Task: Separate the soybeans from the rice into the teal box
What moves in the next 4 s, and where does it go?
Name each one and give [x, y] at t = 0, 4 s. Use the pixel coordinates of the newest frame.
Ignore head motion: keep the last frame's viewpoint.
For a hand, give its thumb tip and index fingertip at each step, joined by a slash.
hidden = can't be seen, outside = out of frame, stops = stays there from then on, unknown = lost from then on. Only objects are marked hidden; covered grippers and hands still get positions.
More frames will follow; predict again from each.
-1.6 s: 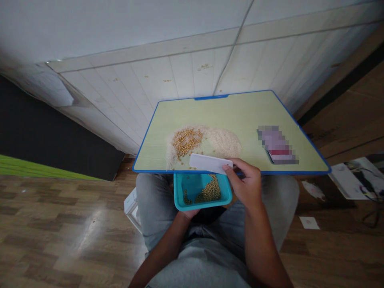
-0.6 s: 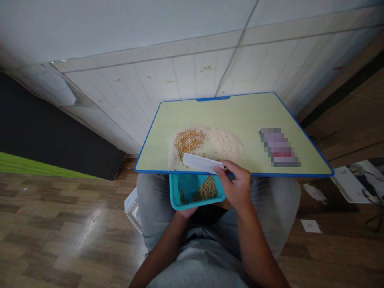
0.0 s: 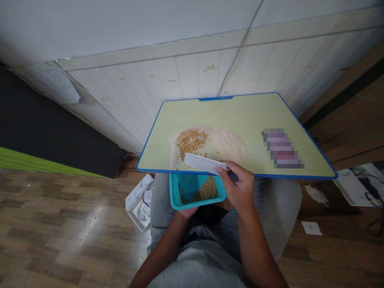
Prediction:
flat white scraper: [205, 164] [223, 156]
left hand: [185, 180]/[195, 174] [185, 183]/[196, 183]
right hand: [217, 167]/[213, 167] [234, 161]/[233, 161]

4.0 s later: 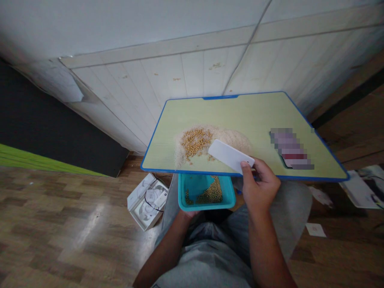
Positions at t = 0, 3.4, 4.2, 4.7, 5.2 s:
flat white scraper: [230, 156] [210, 164] [193, 167] [191, 168] [208, 161]
teal plastic box: [206, 192] [203, 190] [197, 189] [196, 189] [199, 189]
left hand: [189, 183]/[200, 183] [188, 178]/[197, 173] [183, 178]/[191, 171] [184, 178]/[192, 171] [183, 178]/[194, 172]
right hand: [242, 162]/[240, 162] [224, 166]/[219, 167] [207, 168]/[200, 170] [205, 169]/[198, 171] [222, 164]/[216, 164]

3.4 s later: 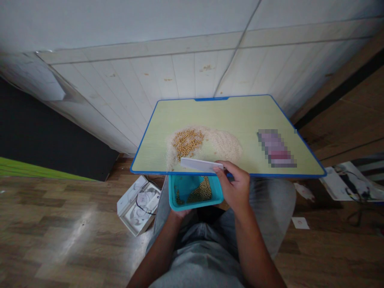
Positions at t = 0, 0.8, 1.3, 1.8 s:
flat white scraper: [202, 165] [184, 168] [183, 169] [199, 161]
right hand: [215, 166]/[210, 167] [198, 168]/[191, 171] [196, 170]/[189, 172] [213, 164]/[208, 165]

